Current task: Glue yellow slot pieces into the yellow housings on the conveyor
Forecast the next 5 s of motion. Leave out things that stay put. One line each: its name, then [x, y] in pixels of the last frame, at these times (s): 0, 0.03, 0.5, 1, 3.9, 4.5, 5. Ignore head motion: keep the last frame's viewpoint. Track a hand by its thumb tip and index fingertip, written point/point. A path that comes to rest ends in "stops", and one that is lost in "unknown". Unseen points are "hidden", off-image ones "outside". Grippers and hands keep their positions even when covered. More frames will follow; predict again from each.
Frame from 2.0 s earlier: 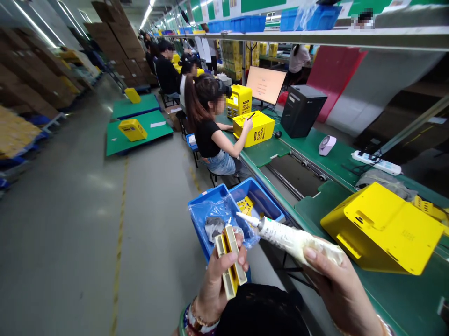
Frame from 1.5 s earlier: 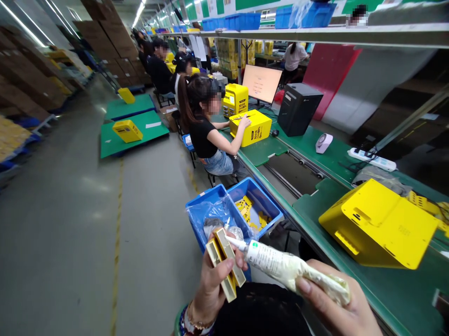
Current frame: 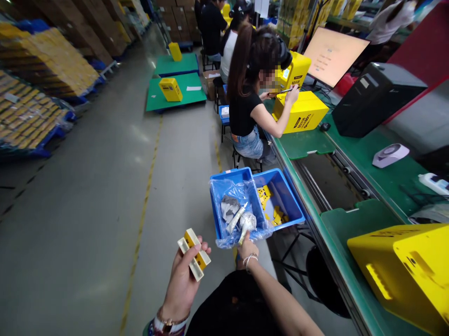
yellow slot piece: [198, 248] [198, 248] [248, 249] [379, 308] hidden hidden outside
yellow slot piece: [191, 259] [191, 259] [240, 257] [367, 306] hidden hidden outside
left hand: [201, 244]/[197, 237] [203, 244]/[198, 237] [254, 248]/[250, 240] [392, 315]/[383, 299] unknown
right hand: [238, 246]/[245, 235] [239, 247]/[246, 234] [262, 248]/[261, 255] [426, 334]/[389, 321] unknown

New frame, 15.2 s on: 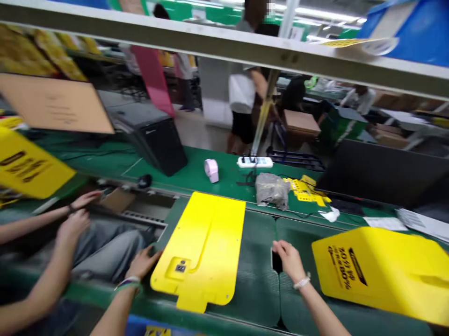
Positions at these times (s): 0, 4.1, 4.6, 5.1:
taped gray cloth bundle: [272, 190] [271, 191] [293, 188] outside
right hand: [274, 243]/[272, 251] [278, 191]/[278, 194] [317, 185]/[308, 185] outside

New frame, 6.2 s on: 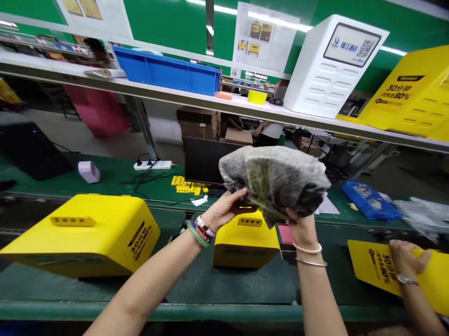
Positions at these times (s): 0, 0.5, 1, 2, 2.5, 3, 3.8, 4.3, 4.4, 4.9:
taped gray cloth bundle: [275, 181] [254, 197] [262, 188] [276, 180] [261, 201] [62, 167] outside outside outside [26, 173]
left hand: [245, 192]/[250, 190] [240, 211]/[241, 198] [236, 205]/[234, 189] unknown
right hand: [286, 209]/[300, 190] [271, 215]/[278, 198] [276, 211]/[290, 184] [296, 207]/[308, 185] [272, 217]/[276, 205] [94, 196]/[128, 164] [22, 212]/[65, 184] unknown

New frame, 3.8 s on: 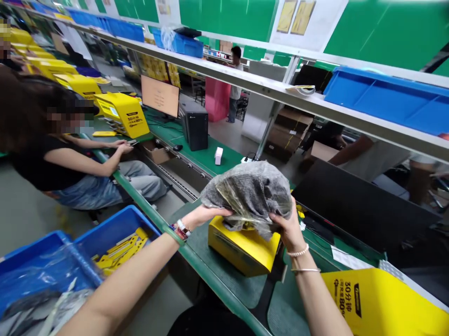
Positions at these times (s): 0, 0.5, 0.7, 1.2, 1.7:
taped gray cloth bundle: [248, 195] [259, 175] [248, 188] [288, 182] [364, 138]
left hand: [234, 212]/[236, 196] [234, 202]/[235, 184] [233, 210]/[234, 200] [261, 212]/[261, 190] [285, 188]/[284, 158]

